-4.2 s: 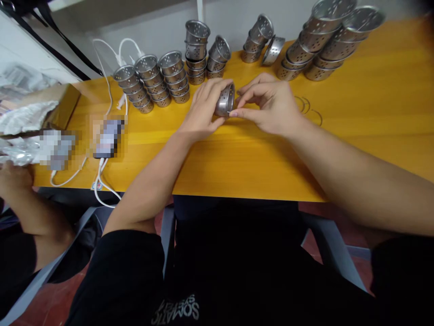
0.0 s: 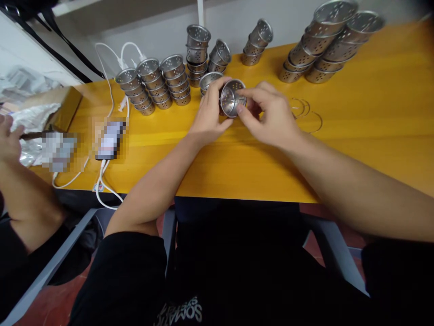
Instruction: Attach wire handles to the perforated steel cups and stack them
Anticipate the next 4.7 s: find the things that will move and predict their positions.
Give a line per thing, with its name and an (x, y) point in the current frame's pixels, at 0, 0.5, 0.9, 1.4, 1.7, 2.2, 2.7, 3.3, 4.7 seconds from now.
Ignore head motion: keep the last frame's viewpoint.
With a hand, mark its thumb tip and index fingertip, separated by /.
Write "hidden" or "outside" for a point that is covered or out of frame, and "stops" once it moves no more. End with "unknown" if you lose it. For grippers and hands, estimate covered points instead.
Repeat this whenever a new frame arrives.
perforated steel cup: (210, 82) (210, 82) (210, 82) (210, 82) (210, 82) (210, 82) (210, 82) (210, 82) (219, 105)
perforated steel cup: (233, 99) (233, 101) (232, 101) (235, 104) (233, 103) (221, 93) (212, 85) (202, 85) (218, 92)
short stack of steel cups: (214, 106) (214, 106) (214, 106) (214, 106) (214, 106) (214, 106) (214, 106) (214, 106) (218, 117)
left hand: (233, 112)/(230, 78) (233, 117)/(236, 84) (227, 115)/(239, 85) (228, 116)/(243, 89) (226, 115)/(241, 87) (226, 109)/(218, 72) (219, 100)/(206, 64) (209, 92)/(201, 59) (220, 90)/(217, 85)
right hand: (228, 113)/(228, 98) (225, 120)/(228, 119) (228, 113)/(239, 114) (232, 114)/(245, 114) (232, 110)/(248, 112) (238, 114)/(253, 113) (239, 116)/(249, 113) (230, 119)/(234, 105) (225, 131)/(217, 96)

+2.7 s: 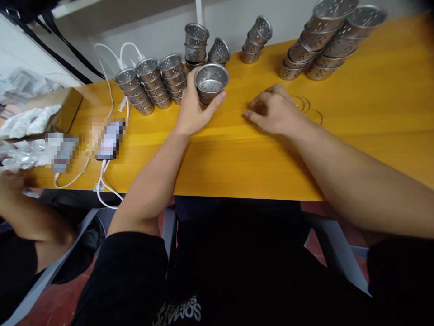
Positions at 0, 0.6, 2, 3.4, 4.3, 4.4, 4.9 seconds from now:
perforated steel cup: (210, 80) (210, 80) (218, 104) (214, 85) stops
perforated steel cup: (211, 83) (201, 83) (217, 90) (213, 71) stops
short stack of steel cups: (213, 103) (213, 103) (217, 116) (215, 99) stops
perforated steel cup: (219, 51) (219, 51) (219, 51) (220, 50) (260, 56) (262, 52) (273, 46)
perforated steel cup: (216, 65) (216, 65) (216, 65) hidden (250, 74) (250, 74) (253, 79)
left hand: (218, 99)/(204, 62) (208, 91)/(200, 57) (219, 88)/(217, 83) (209, 101)/(208, 100) (211, 102)/(207, 100) (211, 100)/(207, 98) (209, 89)/(203, 87)
right hand: (238, 114)/(248, 111) (229, 117)/(233, 104) (224, 129)/(216, 94) (221, 76)/(220, 59) (245, 79)/(258, 72) (249, 76)/(259, 68) (257, 73)/(268, 63)

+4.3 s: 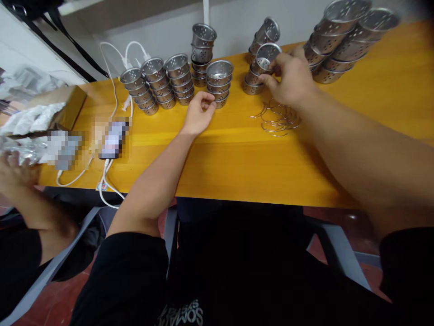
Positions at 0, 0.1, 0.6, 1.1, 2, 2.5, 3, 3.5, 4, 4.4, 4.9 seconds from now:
perforated steel cup: (267, 58) (269, 54) (281, 48) (265, 50) (228, 106) (227, 105) (230, 108) (223, 106) (223, 101) (228, 102) (256, 53)
perforated steel cup: (256, 76) (256, 76) (259, 81) (242, 92) (223, 122) (218, 120) (215, 115) (209, 111) (212, 112) (215, 112) (203, 103)
left hand: (215, 103)/(212, 101) (215, 101)/(211, 99) (214, 90)/(208, 88) (231, 111)/(223, 81) (228, 114)/(233, 98) (230, 113)/(230, 98) (233, 127)/(234, 98) (228, 124)/(227, 97) (225, 111)/(225, 95) (229, 114)/(228, 100) (219, 101)/(208, 83)
right hand: (250, 80)/(264, 74) (255, 78)/(265, 70) (264, 75)/(274, 65) (249, 88)/(257, 80) (232, 126)/(226, 109) (236, 121)/(237, 117) (236, 132)/(241, 119) (242, 126)/(247, 116) (242, 120)/(252, 107) (230, 129)/(236, 120) (250, 76)/(257, 79)

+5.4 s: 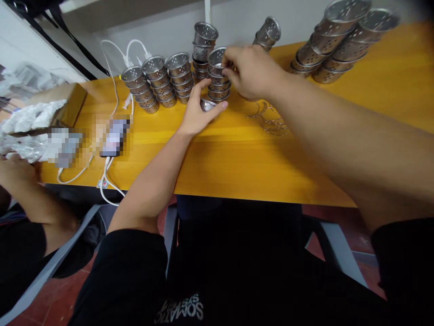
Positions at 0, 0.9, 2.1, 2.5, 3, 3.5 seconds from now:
perforated steel cup: (208, 105) (220, 101) (221, 99) (222, 101) (224, 102) (203, 83)
left hand: (223, 107)/(212, 81) (231, 117)/(222, 84) (224, 104)/(224, 93) (225, 104)/(225, 96) (228, 107)/(227, 99) (206, 86)/(202, 82)
right hand: (228, 74)/(219, 68) (226, 124)/(217, 112) (238, 108)/(232, 94) (224, 116)/(227, 111) (228, 119)/(232, 114) (230, 130)/(237, 125)

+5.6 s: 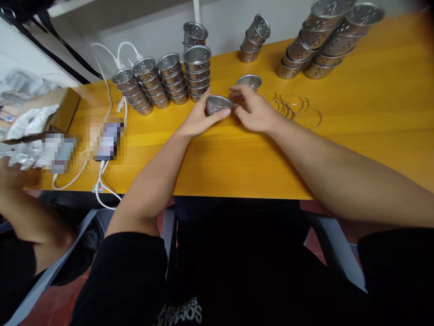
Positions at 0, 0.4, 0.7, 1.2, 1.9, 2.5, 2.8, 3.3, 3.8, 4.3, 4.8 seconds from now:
perforated steel cup: (218, 106) (216, 105) (215, 101) (258, 54) (223, 99) (224, 100) (218, 105) stops
perforated steel cup: (250, 83) (250, 83) (250, 83) (250, 83) (250, 83) (250, 86) (234, 79) (221, 101) (218, 98) (218, 99) (211, 92)
left hand: (226, 114)/(220, 88) (222, 115)/(217, 91) (226, 112)/(217, 92) (224, 111)/(216, 91) (221, 115)/(214, 95) (223, 109)/(217, 104) (223, 109)/(214, 83) (225, 117)/(224, 85) (225, 113)/(223, 86) (222, 114)/(225, 88) (222, 104)/(209, 81)
right hand: (223, 113)/(221, 92) (221, 117)/(219, 99) (220, 120)/(216, 96) (249, 79)/(248, 78) (222, 108)/(225, 97) (240, 86)/(245, 90) (227, 96)/(228, 95) (210, 126)/(210, 106) (210, 117)/(212, 102) (212, 110)/(219, 104) (242, 109)/(245, 104)

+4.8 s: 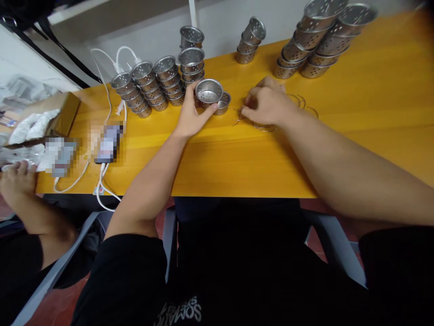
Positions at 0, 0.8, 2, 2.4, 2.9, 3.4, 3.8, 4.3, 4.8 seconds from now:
perforated steel cup: (208, 93) (217, 97) (214, 95) (214, 95) (214, 95) (214, 95) (214, 95) (214, 95) hidden
perforated steel cup: (254, 31) (254, 31) (254, 31) (251, 33) (255, 50) (284, 68) (288, 66) (248, 76) (224, 98)
pair of nested steel cups: (245, 52) (245, 52) (245, 52) (241, 53) (242, 70) (264, 86) (279, 74) stops
left hand: (220, 105)/(206, 83) (224, 108)/(215, 96) (218, 108)/(210, 93) (218, 108)/(209, 93) (219, 109)/(211, 94) (216, 107)/(208, 90) (216, 106)/(202, 77) (235, 119)/(227, 71) (228, 117)/(227, 80)
right hand: (240, 110)/(243, 105) (217, 108)/(216, 97) (245, 73)/(252, 53) (251, 56)/(258, 32) (247, 69)/(249, 63) (281, 93)/(273, 91) (287, 87)/(286, 85) (237, 100)/(240, 105) (223, 120)/(222, 105)

